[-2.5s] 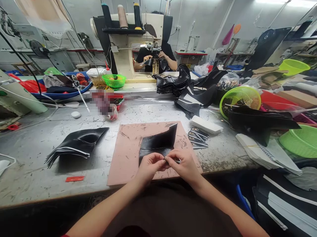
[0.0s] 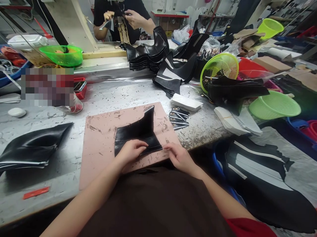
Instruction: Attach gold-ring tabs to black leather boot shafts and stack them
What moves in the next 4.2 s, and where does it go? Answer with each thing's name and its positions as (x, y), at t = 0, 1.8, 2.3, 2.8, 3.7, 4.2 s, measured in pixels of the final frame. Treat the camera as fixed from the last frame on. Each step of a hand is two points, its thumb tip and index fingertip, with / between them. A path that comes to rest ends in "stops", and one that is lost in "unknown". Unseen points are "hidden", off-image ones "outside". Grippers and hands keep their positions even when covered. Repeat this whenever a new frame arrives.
black leather boot shaft: (139, 135) (138, 140) stops
gold-ring tab: (151, 150) (138, 154) (138, 154) (138, 154) hidden hidden
curved black leather boot panel: hidden hidden (223, 153) (139, 183) (138, 182) (136, 179)
left hand: (144, 147)/(148, 146) (136, 162)/(135, 149) (117, 158)/(122, 157) (106, 186)/(114, 180) (111, 185)/(119, 177) (107, 176)/(118, 169)

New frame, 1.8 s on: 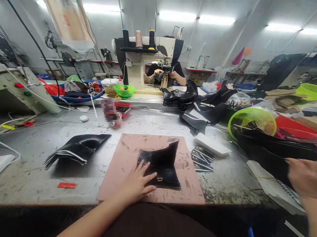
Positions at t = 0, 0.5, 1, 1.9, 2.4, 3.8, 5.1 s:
black leather boot shaft: (161, 165) (161, 165) (160, 166) (160, 167) (159, 166) (159, 164) (168, 105)
gold-ring tab: (160, 179) (160, 179) (160, 179) hidden hidden (164, 175) (161, 130)
curved black leather boot panel: hidden (262, 223) (143, 204) (143, 200) (145, 194) (170, 193) (169, 158)
left hand: (155, 189)/(156, 174) (140, 176)/(144, 177) (125, 200)/(133, 198) (128, 203)/(136, 197) (128, 190)/(137, 188) (157, 198)/(163, 194) (158, 109)/(159, 105)

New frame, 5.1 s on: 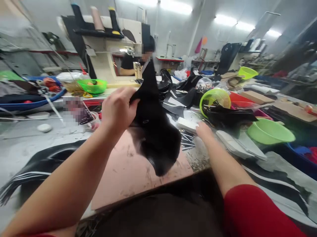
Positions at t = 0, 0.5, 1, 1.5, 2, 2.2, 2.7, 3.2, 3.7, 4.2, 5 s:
black leather boot shaft: (148, 95) (169, 176) (164, 186) (158, 180) stops
white reinforcement patch: hidden (189, 126) (187, 128) (211, 149) (158, 154) (160, 154) (165, 157) (152, 159) (149, 161) (149, 161) (159, 159)
left hand: (138, 100)/(139, 96) (164, 185)/(158, 185) (172, 197)/(165, 168) (152, 154)/(153, 143) (149, 153)/(146, 146) (151, 154)/(148, 147) (161, 163)/(164, 156) (142, 166)/(145, 162) (141, 165)/(135, 147) (141, 166)/(135, 148) (135, 160)/(136, 153)
right hand: (198, 127)/(196, 124) (198, 129)/(196, 131) (193, 137)/(195, 138) (200, 143)/(199, 136) (172, 149)/(172, 148) (173, 150)/(173, 149) (169, 154)/(165, 154) (160, 160)/(157, 160) (151, 156)/(147, 158) (146, 156)/(144, 157) (179, 153)/(182, 152)

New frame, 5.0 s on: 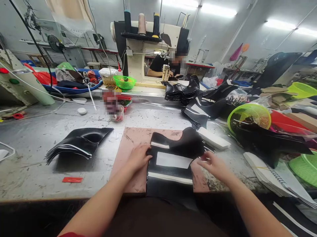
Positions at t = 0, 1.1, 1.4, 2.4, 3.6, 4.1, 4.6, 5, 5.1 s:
black leather boot shaft: (170, 181) (200, 175) (215, 184) (223, 191) (201, 103) (198, 111) (195, 118) stops
curved black leather boot panel: (179, 143) (188, 142) (189, 145) (195, 146) (207, 87) (213, 107) stops
white reinforcement patch: (173, 161) hidden hidden hidden (201, 103) (203, 113) stops
black leather boot shaft: hidden hidden hidden hidden hidden hidden (84, 143) (80, 142) (89, 134)
left hand: (150, 155)/(151, 149) (154, 155)/(158, 156) (161, 158)/(161, 158) (165, 156)/(168, 158) unknown
right hand: (197, 161)/(200, 161) (200, 156)/(189, 156) (211, 150)/(207, 156) (210, 151)/(204, 158) (217, 76)/(216, 68) unknown

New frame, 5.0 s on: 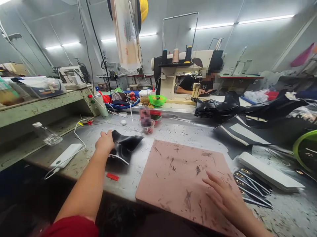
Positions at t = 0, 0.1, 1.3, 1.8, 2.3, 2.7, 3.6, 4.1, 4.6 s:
black leather boot shaft: (125, 144) (133, 139) (202, 175) (202, 176) (195, 174) (196, 174) stops
gold-ring tab: hidden hidden hidden hidden hidden hidden (267, 181) (222, 202) (217, 202)
left hand: (119, 141)/(113, 132) (133, 136)/(133, 126) (184, 188)/(182, 179) (184, 190)/(183, 181) (176, 187)/(176, 170) (179, 177)/(181, 176) (212, 204)/(213, 191) (218, 201)/(221, 208) (211, 203)/(217, 210)
right hand: (208, 192)/(201, 181) (202, 197)/(194, 187) (183, 191)/(179, 192) (183, 190)/(180, 194) (213, 189)/(209, 186) outside (273, 189)/(263, 182) (224, 201)/(222, 204) (221, 203)/(214, 206)

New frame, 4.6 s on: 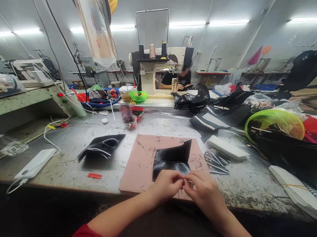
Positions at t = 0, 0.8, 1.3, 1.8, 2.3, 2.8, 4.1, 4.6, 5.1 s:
black leather boot shaft: (172, 161) (176, 162) (175, 157) (179, 152) (178, 155) (176, 155) (176, 162) stops
gold-ring tab: (185, 179) (183, 185) (195, 178) (195, 165) (188, 173) (189, 174) (177, 174) stops
curved black leather boot panel: hidden hidden hidden hidden hidden hidden (311, 145) (266, 179) (211, 222)
left hand: (182, 181)/(186, 186) (172, 163)/(168, 165) (193, 177)/(196, 179) (188, 163)/(190, 167) (185, 169)/(186, 173) (185, 169)/(187, 173) (172, 173)/(175, 173) (158, 171)/(161, 171) (150, 189)/(152, 186)
right hand: (187, 179)/(183, 182) (221, 201)/(221, 214) (194, 183)/(195, 178) (218, 165)/(219, 164) (215, 176)/(215, 178) (208, 186)/(198, 178) (273, 142)/(264, 142) unknown

